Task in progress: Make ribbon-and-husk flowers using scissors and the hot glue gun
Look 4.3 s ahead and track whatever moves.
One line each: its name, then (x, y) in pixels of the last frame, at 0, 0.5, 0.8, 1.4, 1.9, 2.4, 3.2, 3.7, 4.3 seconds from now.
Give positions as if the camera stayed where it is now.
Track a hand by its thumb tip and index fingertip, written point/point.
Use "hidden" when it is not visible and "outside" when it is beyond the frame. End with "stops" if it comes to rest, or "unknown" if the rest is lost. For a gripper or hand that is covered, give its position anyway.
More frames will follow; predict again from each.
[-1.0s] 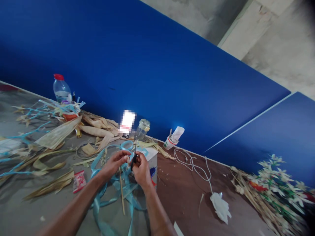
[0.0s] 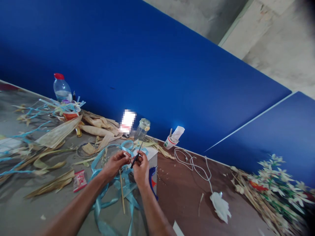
black-handled scissors: (136, 157) (135, 159) (137, 157) (137, 156) (137, 157) (143, 156) (125, 162) stops
small pale corn husk piece: (128, 156) (126, 154) (127, 155) (128, 157) (131, 157) (135, 162) (124, 148) stops
left hand: (130, 157)/(129, 158) (127, 153)/(126, 157) (129, 154)/(128, 158) (131, 156)/(128, 158) (132, 158)/(130, 160) (134, 164)/(133, 167) (125, 151)/(122, 153) (127, 152)/(123, 156) (126, 152)/(123, 157)
right hand: (133, 160)/(137, 152) (130, 161)/(134, 152) (132, 159)/(136, 151) (133, 160)/(138, 152) (135, 159)/(139, 151) (139, 157)/(144, 150) (122, 167)/(123, 157) stops

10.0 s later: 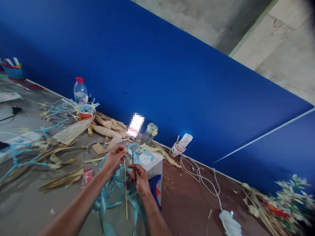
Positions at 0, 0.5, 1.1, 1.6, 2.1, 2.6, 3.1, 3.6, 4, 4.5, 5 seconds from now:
black-handled scissors: (134, 167) (135, 165) (133, 166) (131, 167) (131, 167) (132, 166) (143, 164) (147, 163) (142, 161) (143, 163) (141, 164)
small pale corn husk piece: (128, 151) (132, 154) (133, 155) (132, 154) (132, 154) (132, 153) (135, 158) (140, 165) (138, 164) (136, 162) (134, 155)
left hand: (129, 150)/(126, 149) (131, 152)/(127, 153) (134, 155)/(132, 154) (134, 155)/(131, 155) (134, 156)/(131, 156) (133, 155)/(130, 157) (135, 157)/(132, 158) (142, 166)/(138, 167) (141, 164)/(137, 165) (138, 158)/(133, 160) (136, 156)/(132, 153)
right hand: (129, 169)/(128, 168) (130, 168)/(129, 165) (128, 169)/(127, 163) (128, 171)/(127, 164) (128, 170)/(127, 165) (128, 171)/(127, 165) (135, 165)/(141, 156) (142, 162)/(147, 156) (137, 165)/(141, 157) (138, 164)/(142, 157) (135, 167)/(139, 159)

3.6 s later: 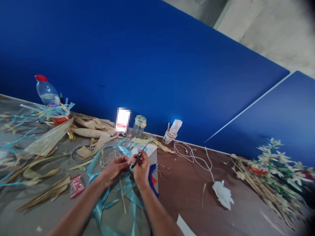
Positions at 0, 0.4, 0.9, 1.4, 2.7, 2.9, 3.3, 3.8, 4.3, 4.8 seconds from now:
black-handled scissors: (138, 157) (133, 157) (134, 159) (132, 160) (124, 165) (122, 166) (123, 165) (123, 165) (125, 162) (122, 173)
small pale corn husk piece: (131, 161) (129, 161) (127, 159) (123, 152) (120, 151) (120, 152) (120, 153) (119, 152) (117, 150) (124, 154)
left hand: (132, 162)/(130, 163) (131, 160)/(128, 161) (127, 154)/(123, 158) (124, 153)/(121, 150) (120, 150)/(115, 148) (121, 150)/(115, 148) (121, 151)/(116, 148) (120, 150)/(115, 148) (121, 150)/(117, 147) (124, 154)/(121, 148)
right hand: (133, 158)/(138, 151) (129, 161)/(132, 152) (130, 160)/(133, 152) (125, 164)/(129, 155) (119, 170)/(118, 164) (118, 170)/(117, 165) (119, 170)/(117, 164) (119, 169)/(116, 165) (124, 172)/(127, 161) (130, 161)/(127, 157)

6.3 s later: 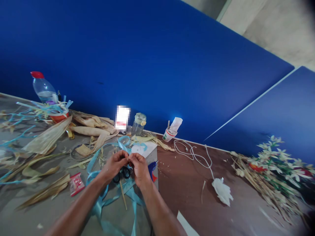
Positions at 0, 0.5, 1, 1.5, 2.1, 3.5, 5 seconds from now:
small pale corn husk piece: (128, 157) (129, 158) (130, 156) (130, 157) (129, 157) (121, 151) (140, 150)
left hand: (132, 157)/(128, 160) (129, 161)/(128, 162) (129, 155)/(128, 156) (131, 156)/(129, 156) (130, 157)/(128, 158) (121, 152)/(122, 150) (138, 148)/(140, 151)
right hand: (130, 156)/(130, 160) (130, 156)/(132, 160) (136, 152)/(139, 155) (131, 155)/(132, 158) (136, 152)/(138, 156) (139, 153)/(138, 155) (144, 154)/(141, 155)

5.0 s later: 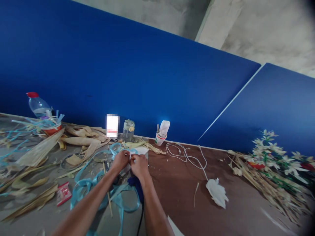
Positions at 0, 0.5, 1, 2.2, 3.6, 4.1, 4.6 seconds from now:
small pale corn husk piece: (130, 156) (131, 154) (133, 155) (126, 156) (120, 165) (121, 166) (118, 168)
left hand: (128, 154)/(130, 157) (130, 154)/(131, 158) (132, 155)/(134, 157) (128, 157)/(128, 158) (120, 166)/(119, 169) (120, 169)/(123, 166) (116, 170)/(119, 171)
right hand: (132, 159)/(130, 160) (132, 164)/(130, 164) (131, 165)/(129, 165) (133, 156)/(132, 159) (126, 157)/(128, 158) (123, 159)/(125, 160) (119, 163)/(122, 165)

